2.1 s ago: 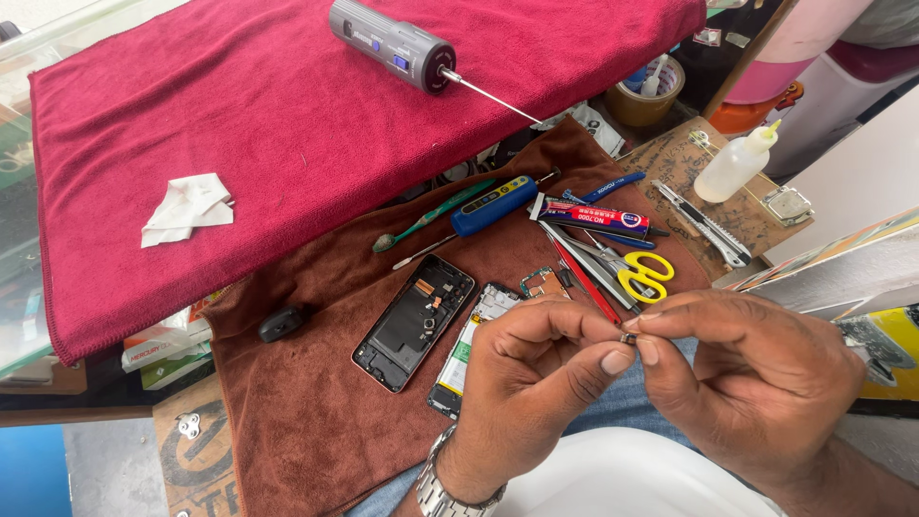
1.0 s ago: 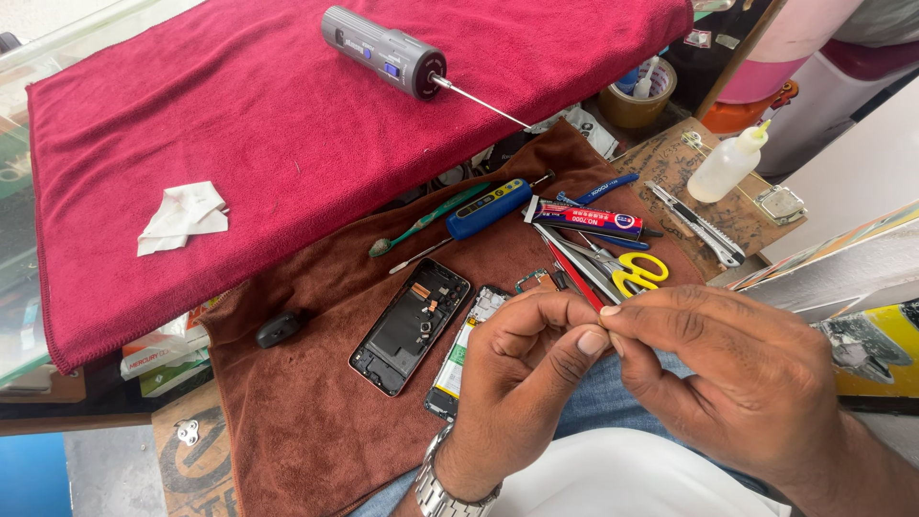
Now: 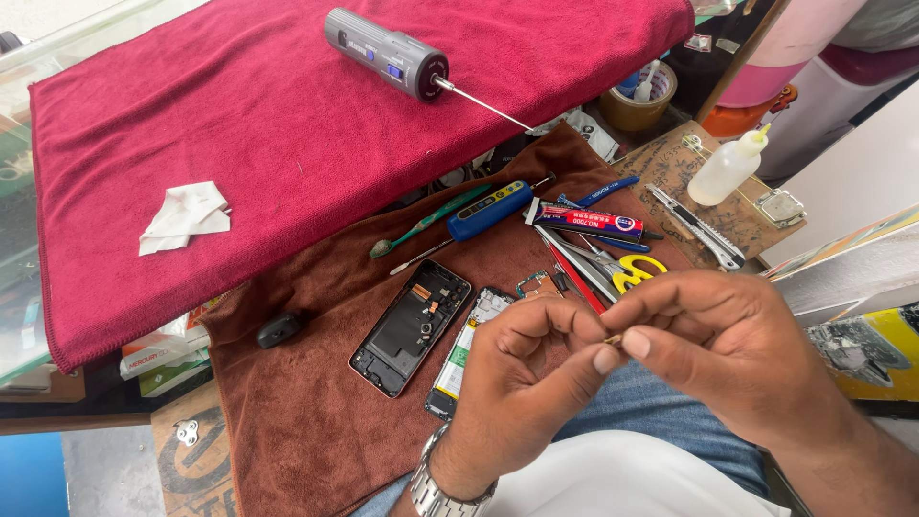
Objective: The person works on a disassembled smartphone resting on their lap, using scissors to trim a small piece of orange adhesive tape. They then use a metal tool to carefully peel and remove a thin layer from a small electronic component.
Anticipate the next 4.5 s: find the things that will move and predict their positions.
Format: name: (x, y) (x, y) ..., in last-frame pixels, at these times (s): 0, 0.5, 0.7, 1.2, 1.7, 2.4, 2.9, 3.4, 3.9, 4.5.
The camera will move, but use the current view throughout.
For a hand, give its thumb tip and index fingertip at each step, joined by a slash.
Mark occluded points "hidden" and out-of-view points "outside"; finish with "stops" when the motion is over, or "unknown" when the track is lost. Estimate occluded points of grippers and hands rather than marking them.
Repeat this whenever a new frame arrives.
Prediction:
small gold electronic component: (613, 340) (588, 338) (558, 323) (526, 304) (521, 323) (514, 329) (500, 315) (482, 298) (522, 333) (543, 386)
metal utility knife: (695, 227) (695, 227) (695, 227) (680, 237) (601, 352) (579, 381) (585, 344) (661, 233) (515, 313) (486, 409)
left hand: (609, 358)/(602, 346) (588, 353)/(576, 348) (560, 332)/(547, 328) (518, 317)/(484, 278) (513, 337)/(480, 283) (503, 342)/(464, 300) (492, 330)/(453, 300) (482, 308)/(453, 282) (506, 341)/(472, 297) (521, 388)/(475, 348)
right hand: (643, 343)/(618, 322) (606, 355)/(596, 332) (657, 240)/(655, 225) (686, 240)/(700, 195) (758, 359)/(662, 306) (663, 374)/(640, 332) (620, 296)/(633, 267) (688, 234)/(678, 206) (614, 297)/(615, 260) (610, 356)/(606, 331)

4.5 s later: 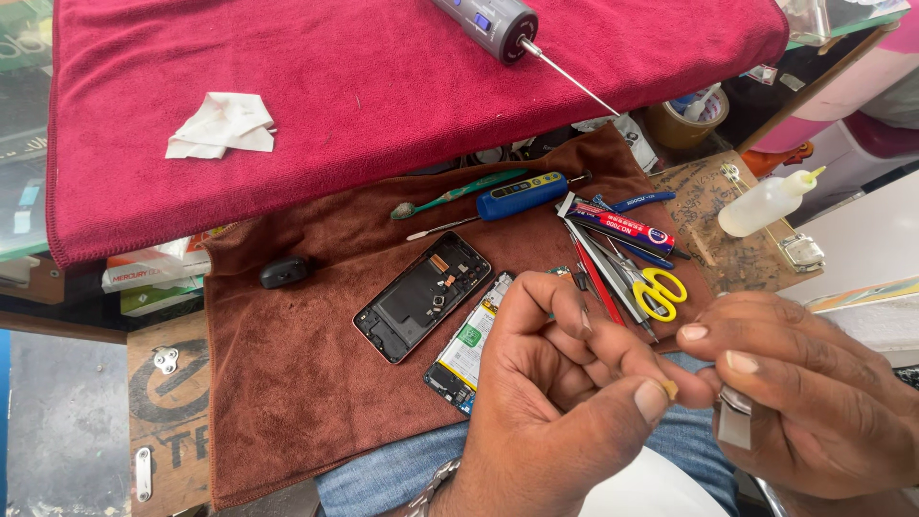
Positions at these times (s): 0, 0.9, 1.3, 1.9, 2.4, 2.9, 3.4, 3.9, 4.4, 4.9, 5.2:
small gold electronic component: (669, 389) (688, 412) (690, 413) (689, 411) (690, 410) (696, 412) (704, 411) (716, 417) (717, 410) (713, 408) (704, 358)
metal utility knife: (735, 414) (716, 406) (719, 406) (724, 409) (736, 407) (760, 413) (790, 417) (881, 419) (895, 423) (913, 426) (908, 399)
left hand: (646, 387)/(580, 335) (663, 411)/(585, 347) (665, 413)/(587, 348) (667, 415)/(581, 359) (669, 414)/(583, 350) (674, 413)/(584, 353) (690, 417)/(593, 351) (699, 420)/(596, 350) (701, 429)/(625, 347) (701, 413)/(627, 340) (716, 435)/(656, 348)
right hand: (711, 368)/(736, 342) (709, 427)/(706, 364) (705, 420)/(703, 365) (700, 417)/(702, 361) (704, 415)/(701, 356) (712, 418)/(710, 363) (718, 407)/(715, 361) (797, 385)/(769, 340) (726, 385)/(723, 370) (722, 404)/(724, 380) (728, 366)/(731, 348)

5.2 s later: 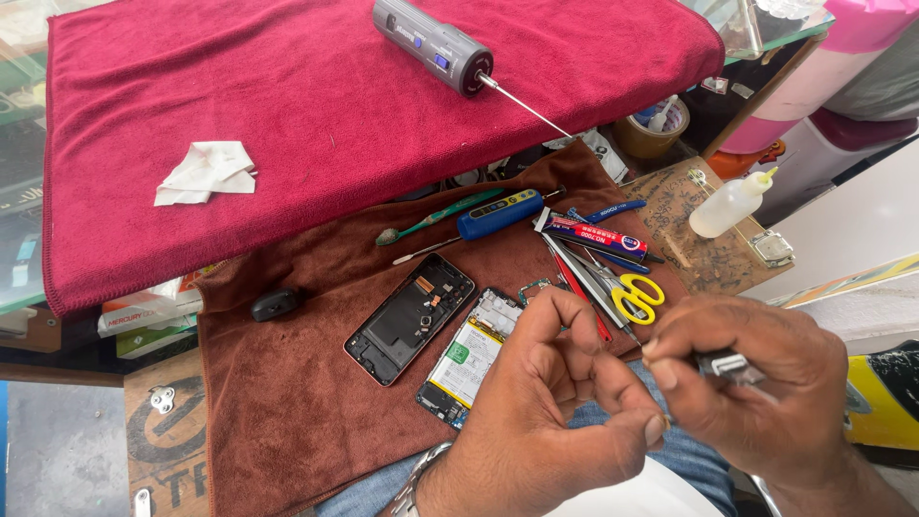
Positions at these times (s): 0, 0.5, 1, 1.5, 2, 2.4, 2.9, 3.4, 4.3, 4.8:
small gold electronic component: (646, 356) (636, 357) (611, 323) (611, 320) (587, 290) (571, 270) (621, 314) (646, 308) (621, 327) (580, 323)
metal utility knife: (729, 368) (713, 348) (729, 338) (693, 357) (687, 355) (714, 349) (711, 339) (732, 333) (705, 351) (683, 347)
left hand: (649, 425)/(596, 350) (603, 364)/(578, 300) (589, 345)/(560, 283) (606, 348)/(572, 314) (603, 341)/(559, 289) (571, 327)/(505, 235) (585, 329)/(565, 264) (545, 298)/(564, 293) (577, 322)/(570, 293) (580, 328)/(585, 302)
right hand: (666, 362)/(669, 346) (663, 349)/(653, 315) (666, 339)/(659, 313) (647, 359)/(618, 337) (641, 357)/(613, 337) (653, 343)/(641, 329) (639, 328)/(633, 293) (665, 322)/(659, 297) (638, 336)/(634, 312) (651, 353)/(632, 283)

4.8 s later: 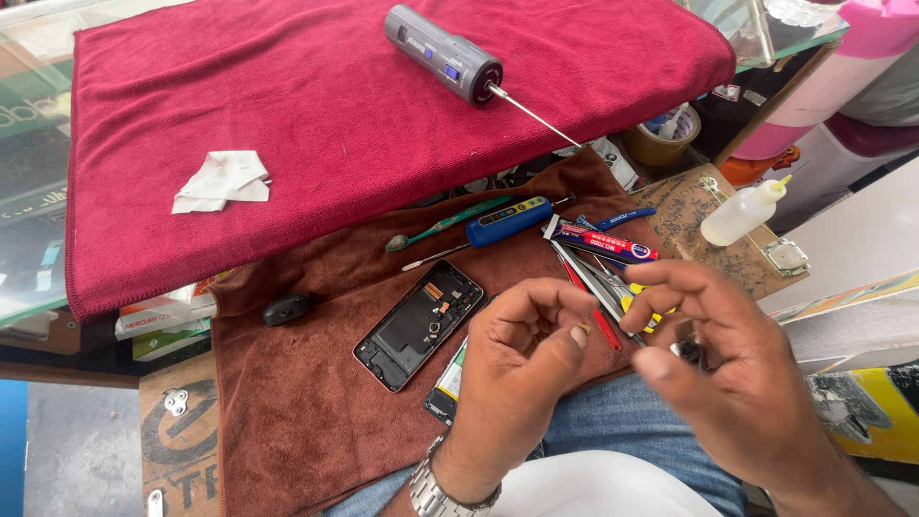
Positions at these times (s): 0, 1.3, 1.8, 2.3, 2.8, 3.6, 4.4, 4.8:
small gold electronic component: (586, 326) (606, 360) (605, 362) (600, 360) (596, 343) (594, 344) (588, 346) (583, 345)
metal utility knife: (689, 350) (634, 353) (625, 354) (622, 358) (673, 346) (629, 337) (621, 337) (617, 336)
left hand: (586, 331)/(591, 305) (590, 376)/(594, 349) (584, 369)/(592, 342) (580, 358)/(590, 338) (582, 353)/(583, 327) (576, 351)/(577, 321) (567, 343)/(539, 318) (561, 339)/(528, 311)
right hand: (657, 356)/(638, 287) (655, 358)/(621, 330) (641, 357)/(616, 329) (638, 356)/(608, 342) (629, 357)/(626, 330) (639, 345)/(621, 326) (632, 346)/(612, 332) (623, 345)/(611, 328)

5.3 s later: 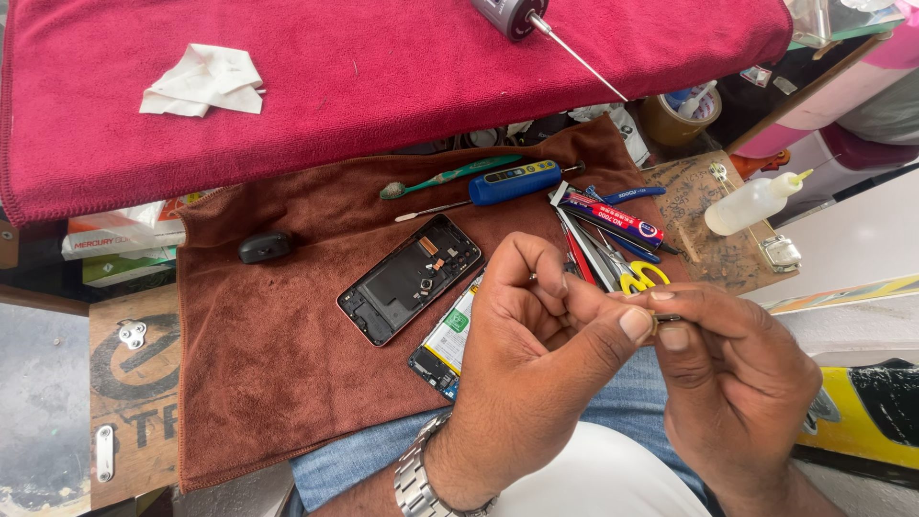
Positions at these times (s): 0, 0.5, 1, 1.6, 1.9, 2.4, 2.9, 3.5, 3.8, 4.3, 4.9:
small gold electronic component: (652, 322) (652, 320) (671, 330) (674, 332) (677, 341) (692, 331) (702, 345) (699, 345) (699, 347) (695, 342) (693, 337)
metal utility knife: (669, 317) (669, 315) (729, 333) (740, 348) (711, 331) (725, 325) (724, 342) (718, 341) (717, 341) (713, 337) (711, 333)
left hand: (629, 317)/(564, 287) (628, 315)/(559, 291) (655, 340)/(580, 313) (670, 336)/(594, 328) (679, 356)/(592, 324) (672, 348)/(691, 314) (701, 376)/(706, 326) (694, 371)/(707, 320) (695, 373)/(702, 318) (695, 363)/(696, 329) (695, 361)/(695, 323)
right hand: (671, 329)/(667, 303) (674, 322)/(663, 304) (693, 334)/(681, 335) (678, 336)/(682, 334) (667, 335)/(664, 335) (728, 340)/(712, 311) (724, 357)/(705, 322) (719, 356)/(701, 318) (720, 355)/(701, 321) (706, 347)/(692, 306) (706, 336)/(702, 301)

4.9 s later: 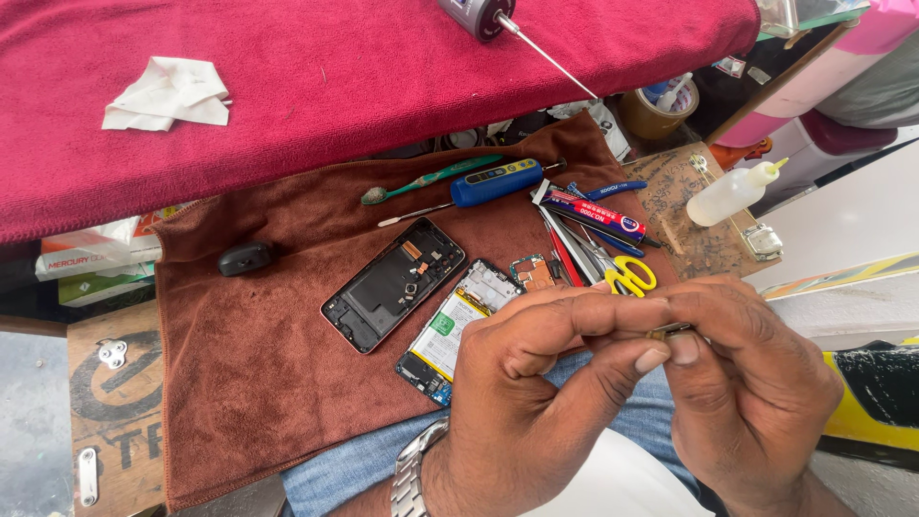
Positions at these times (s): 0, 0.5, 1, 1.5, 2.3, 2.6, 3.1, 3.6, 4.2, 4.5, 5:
small gold electronic component: (656, 335) (664, 344) (668, 349) (665, 351) (676, 359) (685, 365) (668, 343) (649, 326) (629, 306) (632, 329) (624, 335)
metal utility knife: (678, 329) (696, 334) (683, 358) (677, 362) (683, 367) (714, 330) (746, 372) (726, 355) (674, 300) (636, 338) (631, 324)
left hand: (658, 359)/(657, 320) (660, 371)/(662, 323) (662, 378)/(664, 338) (657, 376)/(666, 343) (660, 384)/(675, 340) (676, 387)/(682, 344) (670, 358)/(682, 322) (647, 355)/(682, 327) (613, 319)/(634, 284) (611, 329)/(601, 265) (600, 325)/(551, 272)
right hand: (673, 332)/(668, 297) (691, 333)/(702, 303) (669, 361)/(686, 325) (665, 363)/(683, 323) (661, 360)/(687, 319) (688, 328)/(727, 305) (677, 341)/(682, 326) (665, 329)/(665, 321) (667, 317)/(657, 286) (673, 327)/(633, 311) (643, 335)/(610, 316)

